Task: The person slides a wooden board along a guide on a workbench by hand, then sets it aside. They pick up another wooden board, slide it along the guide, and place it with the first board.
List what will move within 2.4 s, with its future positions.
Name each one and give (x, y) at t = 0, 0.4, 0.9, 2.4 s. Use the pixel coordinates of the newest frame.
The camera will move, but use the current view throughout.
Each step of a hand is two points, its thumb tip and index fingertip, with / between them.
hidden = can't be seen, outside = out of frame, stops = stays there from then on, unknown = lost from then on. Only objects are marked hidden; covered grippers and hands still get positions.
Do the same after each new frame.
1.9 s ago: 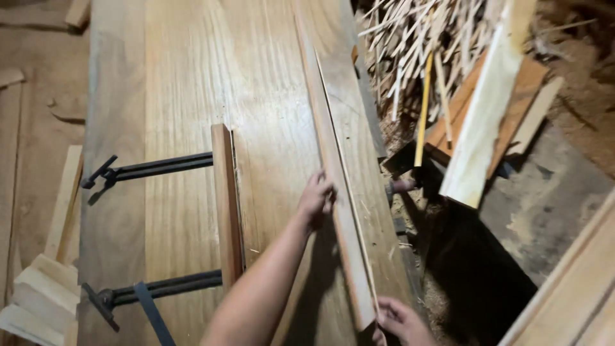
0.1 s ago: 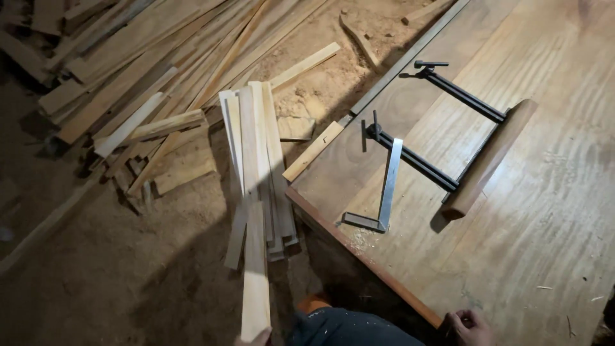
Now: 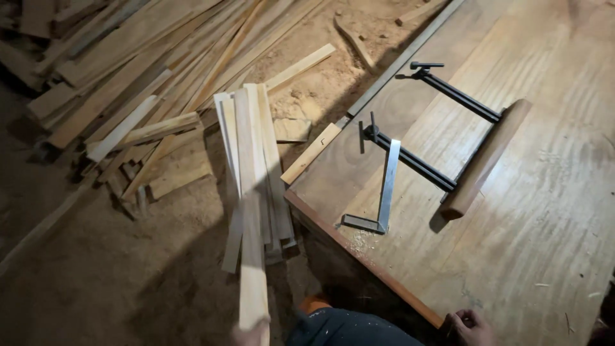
pale wooden board: (252, 216) (236, 171) (236, 171) hidden
left hand: (257, 310)/(240, 308) (232, 230)/(224, 245) (329, 300)/(320, 294) outside

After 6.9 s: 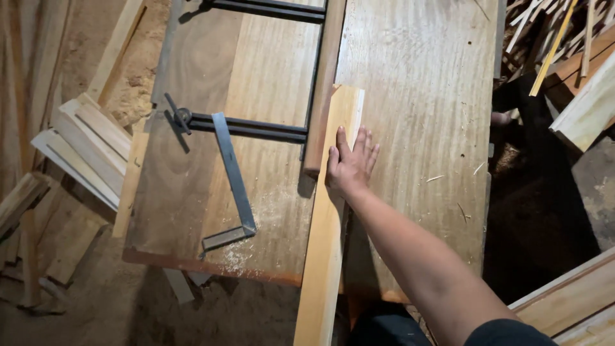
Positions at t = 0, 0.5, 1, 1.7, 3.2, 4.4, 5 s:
yellowish wooden board with a white edge: (328, 221) (322, 189) (325, 171) (333, 116) (341, 66) (344, 66) (351, 51)
right hand: (332, 150)/(342, 128) (329, 117)/(333, 98) (330, 95)/(333, 77) (337, 67)/(339, 52) (346, 7)/outside (325, 124)/(341, 99) (331, 86)/(338, 68)

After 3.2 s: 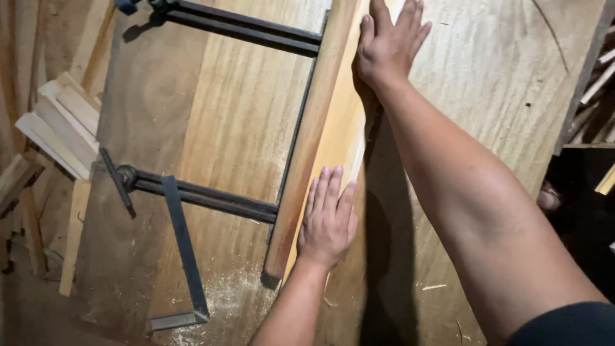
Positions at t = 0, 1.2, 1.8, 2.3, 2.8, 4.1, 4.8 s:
yellowish wooden board with a white edge: (344, 125) (348, 125) (364, 101) (355, 94) (359, 84) (377, 31) (395, 20)
left hand: (352, 208)/(352, 178) (378, 93)/(384, 69) (407, 41)/(407, 7) (332, 265)/(334, 227) (334, 236)/(341, 201) (361, 133)/(370, 95) (394, 65)/(380, 9)
right hand: (370, 15)/outside (305, 216)/(333, 179) (321, 161)/(338, 130) (323, 152)/(334, 126) (331, 131)/(342, 105) (366, 186)/(371, 152) (346, 182)/(356, 145)

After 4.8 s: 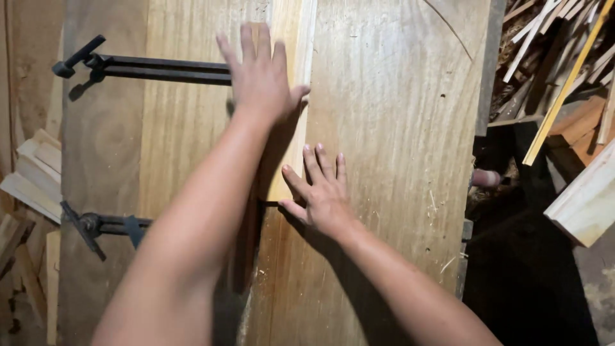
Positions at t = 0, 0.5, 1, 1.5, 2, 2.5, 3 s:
yellowish wooden board with a white edge: (291, 48) (294, 57) (299, 36) (326, 7) (423, 133) (366, 209) (328, 315)
thin wood offcut strip: hidden hidden hidden hidden (428, 156) (414, 244) hidden
left hand: (306, 85)/(279, 39) (309, 51)/(286, 24) (313, 11)/(298, 14) outside (429, 140)/(435, 109) (363, 234)/(360, 231) outside/(302, 341)
right hand: (283, 202)/(285, 166) (281, 183)/(282, 146) (283, 153)/(286, 117) (334, 138)/(350, 115) (445, 286)/(418, 267) (395, 344)/(386, 334) (599, 274)/(599, 271)

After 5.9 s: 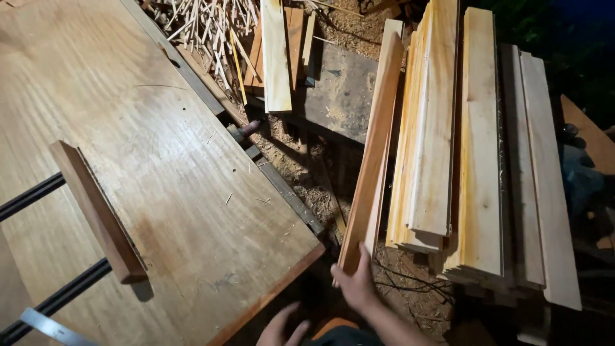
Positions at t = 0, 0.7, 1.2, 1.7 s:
light pinkish wooden board: (370, 168) (331, 291) (307, 336) (267, 301)
right hand: (335, 266)/(362, 243) (344, 339)/(341, 331) (317, 337)/(314, 324) outside

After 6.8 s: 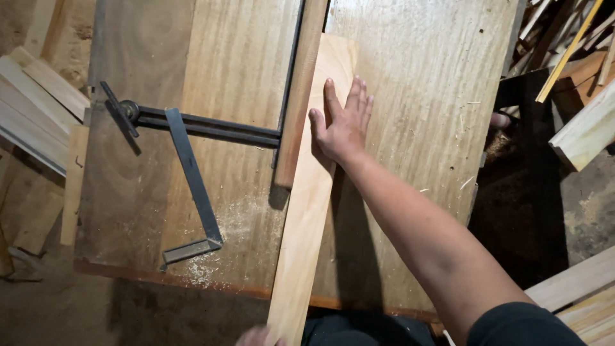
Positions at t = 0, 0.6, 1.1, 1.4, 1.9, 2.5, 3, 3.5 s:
light pinkish wooden board: (310, 197) (319, 152) (328, 111) (328, 91) (328, 77) (330, 82) (337, 70) (339, 53)
left hand: (279, 337)/(266, 326) (334, 193)/(330, 164) (340, 165)/(333, 135) (342, 143)/(339, 114) (344, 125)/(346, 92) (349, 82)/(353, 52) (354, 57)/(359, 34) (357, 26)/(365, 3)
right hand: (312, 112)/(330, 80) (320, 82)/(337, 50) (326, 51)/(342, 21) (328, 31)/(345, 0) (347, 18)/outside (313, 191)/(328, 154) (304, 157)/(325, 125) (310, 118)/(326, 91)

